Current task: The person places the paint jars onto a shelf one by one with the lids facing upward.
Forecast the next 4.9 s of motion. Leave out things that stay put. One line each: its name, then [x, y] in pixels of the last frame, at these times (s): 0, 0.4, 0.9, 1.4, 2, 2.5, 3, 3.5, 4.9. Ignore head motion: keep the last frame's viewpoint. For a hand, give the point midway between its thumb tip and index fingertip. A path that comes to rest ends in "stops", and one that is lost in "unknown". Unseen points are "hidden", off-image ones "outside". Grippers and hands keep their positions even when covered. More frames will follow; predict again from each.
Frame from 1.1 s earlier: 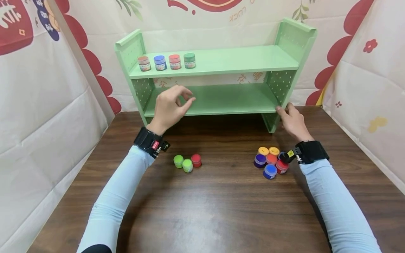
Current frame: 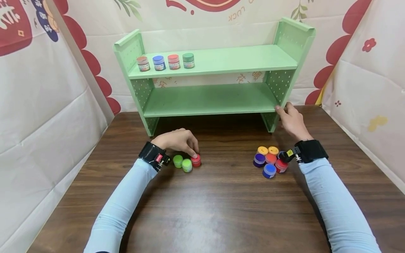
red paint jar: [196, 161] [197, 160] [197, 159] [196, 153] [191, 147] [193, 145] [193, 145] [194, 143] [204, 91]
left hand: [203, 156] [203, 158] [204, 156] [203, 150] [199, 141] [200, 143] [201, 144] [202, 141] [211, 90]

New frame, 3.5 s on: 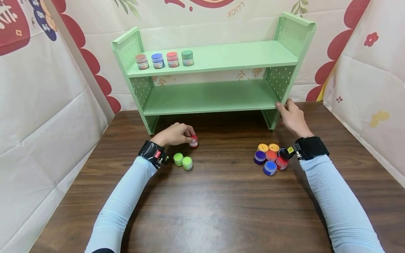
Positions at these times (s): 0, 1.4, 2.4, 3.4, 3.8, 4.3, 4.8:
red paint jar: [194, 141] [203, 89] [204, 60] stops
left hand: [202, 139] [210, 88] [213, 59] [211, 59] [210, 88] [206, 114] [200, 136]

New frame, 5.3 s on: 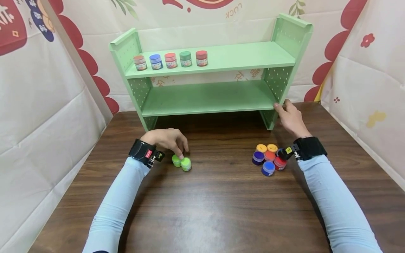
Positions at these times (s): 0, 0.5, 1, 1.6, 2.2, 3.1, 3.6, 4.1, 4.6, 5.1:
lime green paint jar: [186, 164] [186, 164] [188, 159] [188, 148] [189, 144] [189, 144] [189, 143] [190, 143] stops
left hand: [192, 155] [193, 159] [195, 155] [197, 145] [197, 142] [196, 143] [197, 143] [197, 142] [198, 139] [198, 137]

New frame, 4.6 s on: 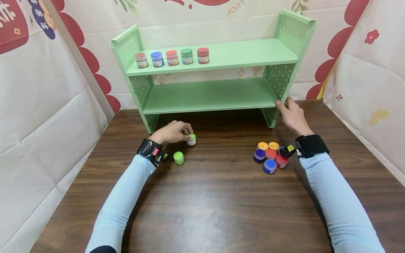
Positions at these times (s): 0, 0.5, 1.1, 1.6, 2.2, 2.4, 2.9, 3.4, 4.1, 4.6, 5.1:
lime green paint jar: [192, 140] [192, 138] [206, 126] [224, 75] [221, 58] [222, 57] [222, 56] stops
left hand: [199, 137] [200, 135] [214, 123] [232, 73] [231, 54] [230, 54] [231, 53] [230, 52] [223, 60] [203, 102] [196, 136]

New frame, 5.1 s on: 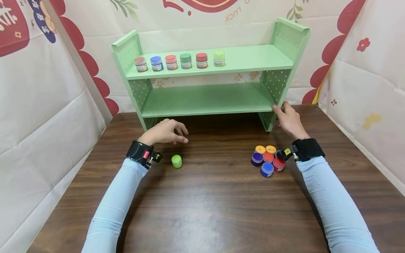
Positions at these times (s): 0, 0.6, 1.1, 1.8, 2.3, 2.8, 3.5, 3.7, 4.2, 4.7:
lime green paint jar: [177, 161] [177, 161] [177, 161] [180, 157] [185, 150] [187, 147] [190, 146] stops
left hand: [194, 138] [188, 157] [187, 159] [189, 156] [194, 149] [196, 144] stops

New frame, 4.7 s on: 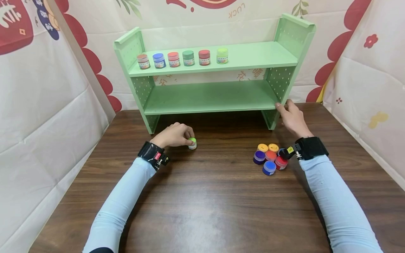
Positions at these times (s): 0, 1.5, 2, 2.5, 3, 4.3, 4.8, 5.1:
lime green paint jar: [192, 143] [206, 128] [233, 95] [245, 57] [240, 57] [248, 55] stops
left hand: [200, 142] [213, 124] [240, 91] [254, 52] [251, 53] [256, 48] [242, 61] [224, 85]

